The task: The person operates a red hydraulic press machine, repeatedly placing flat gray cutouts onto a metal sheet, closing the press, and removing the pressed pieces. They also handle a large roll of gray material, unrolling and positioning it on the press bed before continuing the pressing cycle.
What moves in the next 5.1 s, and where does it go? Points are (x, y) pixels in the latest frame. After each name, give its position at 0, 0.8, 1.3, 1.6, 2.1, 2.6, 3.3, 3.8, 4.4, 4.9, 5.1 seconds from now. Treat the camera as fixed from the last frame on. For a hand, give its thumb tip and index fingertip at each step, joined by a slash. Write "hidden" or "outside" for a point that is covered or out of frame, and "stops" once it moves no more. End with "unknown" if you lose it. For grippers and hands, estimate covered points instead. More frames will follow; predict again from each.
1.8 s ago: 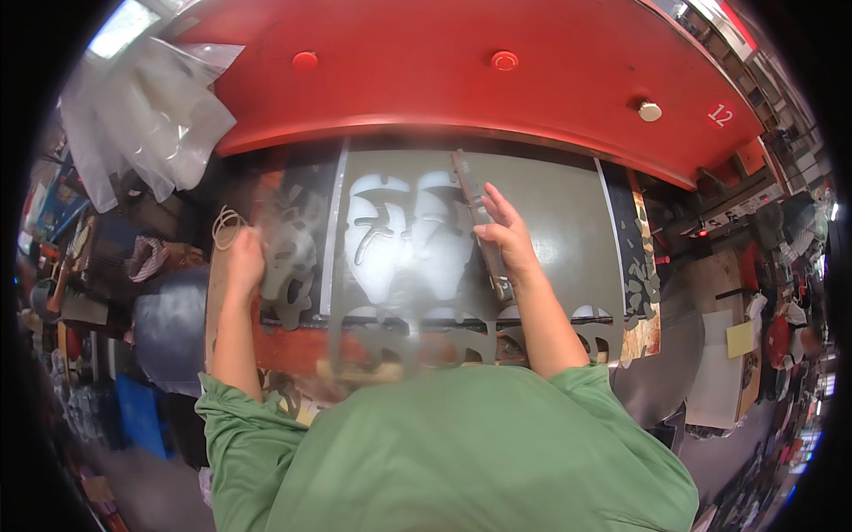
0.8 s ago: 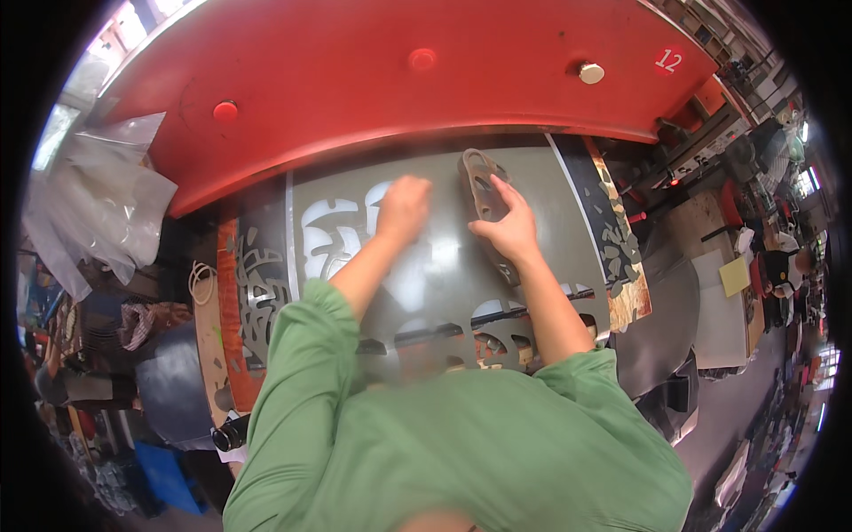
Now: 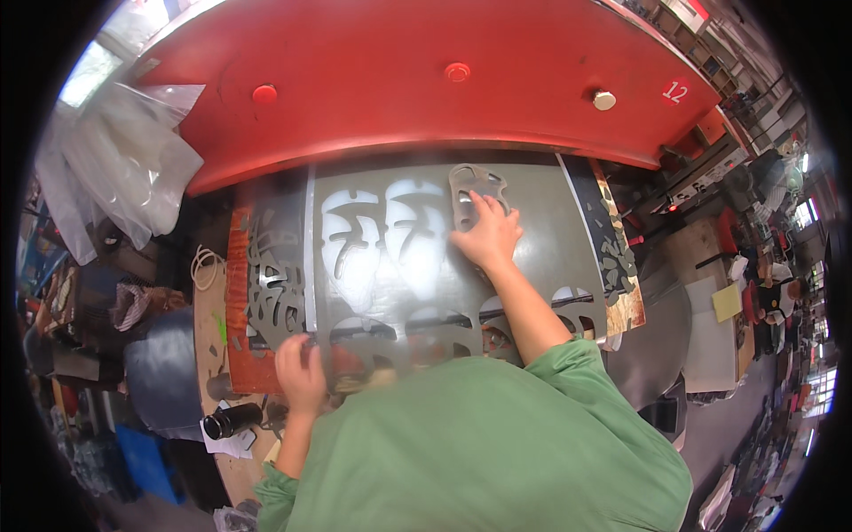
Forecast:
metal cutting die: (479, 215) (484, 224) (476, 228) hidden hidden hidden (463, 328) (462, 335) (520, 334) (514, 335) (519, 329)
large gray material sheet: (450, 253) (453, 257) (453, 251) (432, 265) (439, 284) (431, 285) (438, 347) stops
orange sliding press board with dark mat: (437, 273) (437, 271) (443, 266) (431, 274) (432, 286) (425, 286) (433, 349) stops
gray perforated cutout: hidden hidden hidden hidden hidden hidden hidden hidden (527, 365) (429, 396) (332, 389)
left hand: (315, 350)/(305, 338) (336, 357)/(323, 343) (322, 325)/(307, 315) (306, 314)/(292, 309) (288, 309)/(274, 307) (284, 312)/(275, 310) (397, 403)/(393, 384) (440, 417)/(434, 388) (532, 348)/(512, 338) (387, 338)/(383, 330) (290, 367)/(291, 368)
right hand: (458, 236)/(475, 195) (467, 229)/(484, 196) (477, 313)/(488, 296) (596, 215)/(588, 225) (513, 287)/(524, 285) (516, 295)/(526, 293) (454, 348)/(487, 311) (441, 363)/(471, 316) (529, 340)/(519, 307) (520, 345)/(516, 308) (526, 338)/(522, 302)

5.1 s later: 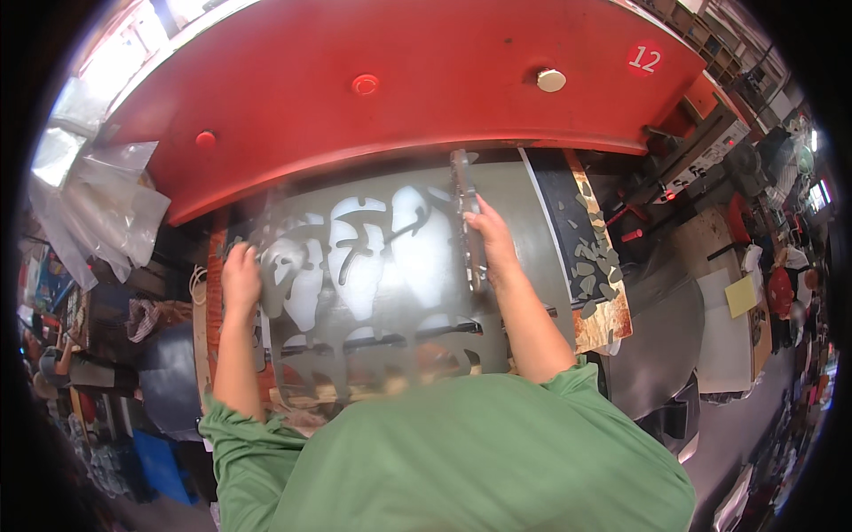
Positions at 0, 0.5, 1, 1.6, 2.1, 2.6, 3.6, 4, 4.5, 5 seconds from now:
metal cutting die: (469, 221) (492, 221) (490, 228) (474, 180) hidden hidden (476, 235) (493, 245) (559, 240) (549, 233)
large gray material sheet: (402, 259) (402, 259) (402, 259) (400, 222) (396, 223) (393, 239) (403, 272) stops
orange sliding press board with dark mat: (409, 277) (409, 277) (409, 277) (405, 241) (398, 234) (388, 246) (403, 284) stops
gray perforated cutout: (282, 259) (240, 290) (235, 328) stops
gray perforated cutout: hidden hidden hidden hidden hidden hidden hidden hidden (553, 241) (512, 277)
left hand: (255, 249)/(258, 254) (258, 293)/(239, 278) (309, 341)/(293, 321) (274, 303)/(260, 299) (276, 249)/(263, 251) (263, 265)/(249, 264) (455, 309)/(446, 277) (461, 322)/(453, 286) (541, 305)/(521, 280) (510, 225)/(506, 230)
right hand: (468, 218)/(472, 197) (471, 245)/(498, 200) (478, 255)/(501, 219) (480, 268)/(490, 252) (552, 124)/(551, 132) (466, 252)/(482, 242) (453, 274)/(477, 228) (476, 270)/(502, 226) (587, 231)/(556, 226) (567, 229)/(551, 225)

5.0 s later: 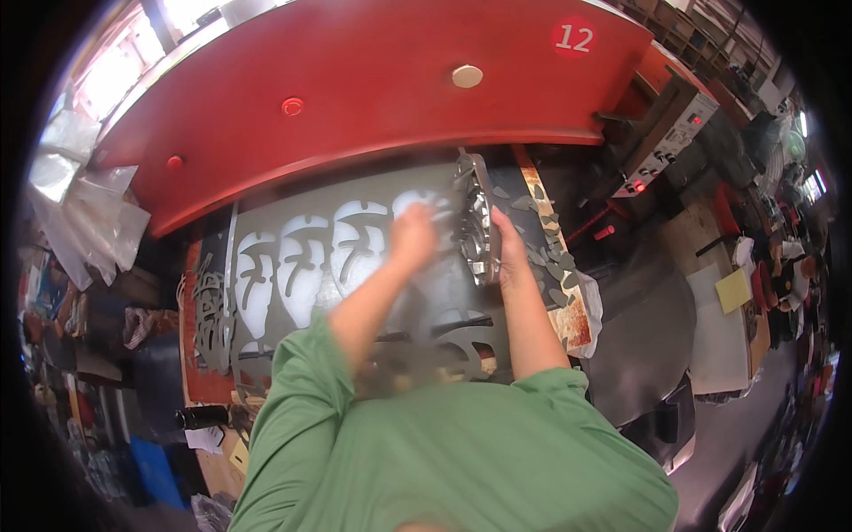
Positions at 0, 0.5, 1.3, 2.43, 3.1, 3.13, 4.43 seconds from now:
metal cutting die: (477, 217) (485, 223) (537, 238) hidden hidden hidden hidden
gray perforated cutout: (437, 259) (256, 282) (237, 291) (214, 335) hidden hidden hidden
left hand: (430, 210)/(430, 215) (235, 283)/(240, 292) (207, 293)/(212, 301) (213, 349)/(205, 346) (206, 359)/(197, 357) (207, 360)/(198, 357) (200, 363)/(193, 361)
right hand: (490, 210)/(476, 208) (517, 210)/(485, 209) (548, 250)/(541, 233) (305, 285)/(291, 262) (199, 310)/(187, 296) (195, 311)/(181, 299) (199, 313)/(191, 304)

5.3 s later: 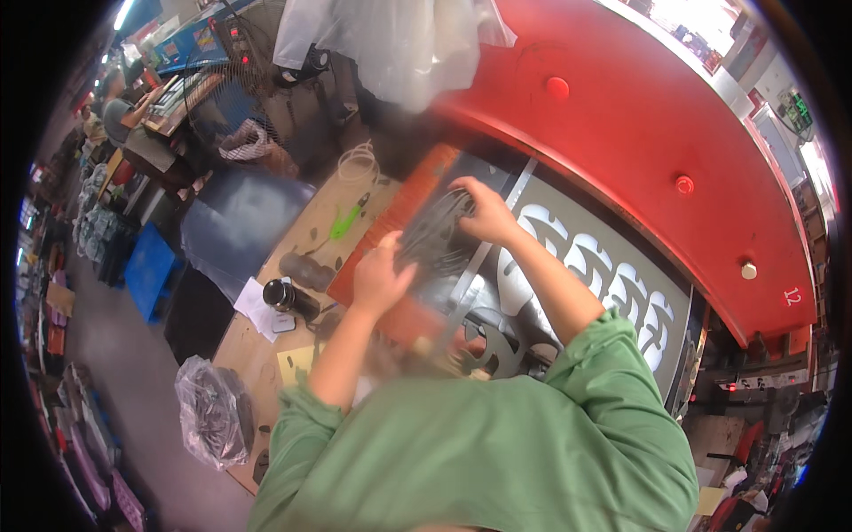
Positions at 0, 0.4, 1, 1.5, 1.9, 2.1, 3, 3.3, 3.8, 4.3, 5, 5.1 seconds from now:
stack of gray cutouts: (433, 233) (415, 257) (403, 293) (392, 308) (390, 303) (385, 302) (393, 273) (392, 274) (323, 376) (352, 452) (328, 456) (327, 459)
left hand: (411, 266)/(398, 236) (390, 258)/(391, 246) (379, 287)/(383, 279) (369, 303)/(371, 293) (370, 311)/(372, 298) (364, 311)/(366, 298) (377, 304)/(370, 289) (366, 303)/(358, 287) (304, 410)/(297, 390) (340, 471)/(336, 460) (325, 478)/(320, 479) (325, 479)/(320, 481)
right hand: (464, 219)/(456, 191) (454, 221)/(447, 203) (431, 243)/(432, 223) (407, 252)/(409, 244) (410, 253)/(414, 240) (412, 241)/(418, 235) (431, 255)/(412, 244) (425, 258)/(408, 248) (351, 362)/(332, 347) (353, 427)/(342, 413) (324, 437)/(315, 422) (320, 439)/(311, 426)

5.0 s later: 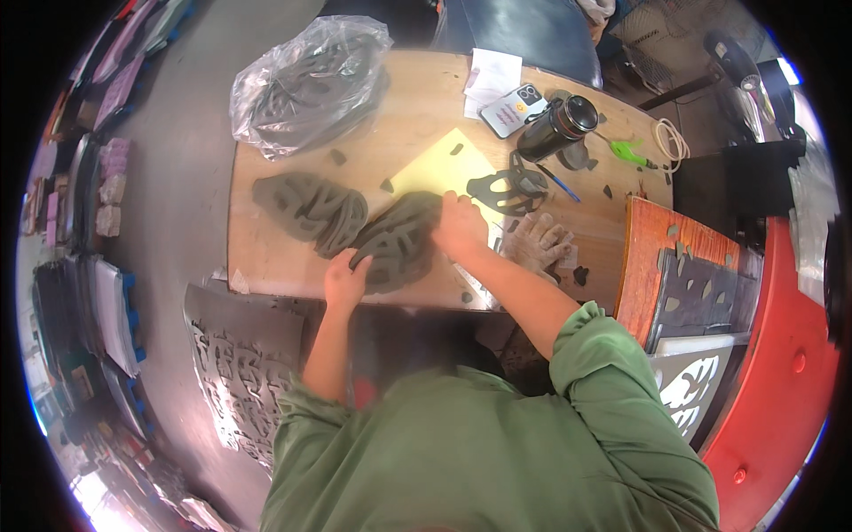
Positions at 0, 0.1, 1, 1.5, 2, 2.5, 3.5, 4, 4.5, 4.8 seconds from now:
large gray material sheet: (690, 383) (690, 383) (690, 383) (690, 383) (690, 383) (690, 383) (690, 383) (690, 383) (690, 383) (666, 433)
stack of gray cutouts: (398, 245) (394, 246) (435, 219) (435, 219) (435, 219) (435, 219) hidden hidden hidden hidden
handful of small gray scraps: (695, 279) (695, 279) (727, 263) (682, 241) (676, 250) (643, 223) (692, 435) outside hidden hidden
left hand: (367, 259)/(355, 252) (365, 261)/(354, 254) (560, 264)/(558, 260) (711, 227)/(721, 200) (701, 279)/(717, 249) (671, 204)/(661, 172) (705, 453)/(710, 453) outside (638, 512)/(643, 509) (709, 397)/(720, 366)
right hand: (436, 231)/(449, 206) (432, 227)/(442, 205) (745, 262)/(751, 265) (714, 232)/(724, 236) (740, 231)/(748, 233) (681, 221)/(697, 208) (711, 489)/(723, 468) outside outside outside

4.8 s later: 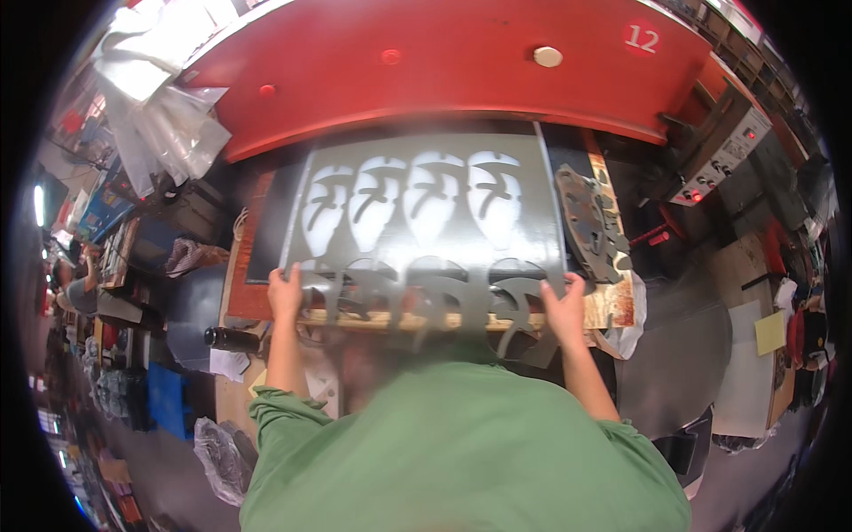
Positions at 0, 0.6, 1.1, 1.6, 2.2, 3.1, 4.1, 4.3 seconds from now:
metal cutting die: (586, 223) (586, 223) (586, 223) (580, 204) (578, 207) (615, 193) (441, 179) (355, 185)
left hand: (297, 266)/(277, 268) (280, 287)/(270, 279) (286, 278)/(280, 268) (294, 273)/(288, 267) (288, 272)/(282, 267) (293, 266)/(287, 260) (286, 279)/(281, 276) (283, 279)/(279, 278)
right hand: (546, 280)/(568, 270) (556, 297)/(578, 286) (543, 281)/(564, 274) (573, 234)/(600, 222) (613, 229)/(623, 222) (642, 187)/(608, 170) (415, 170)/(437, 151) (329, 189)/(357, 162)

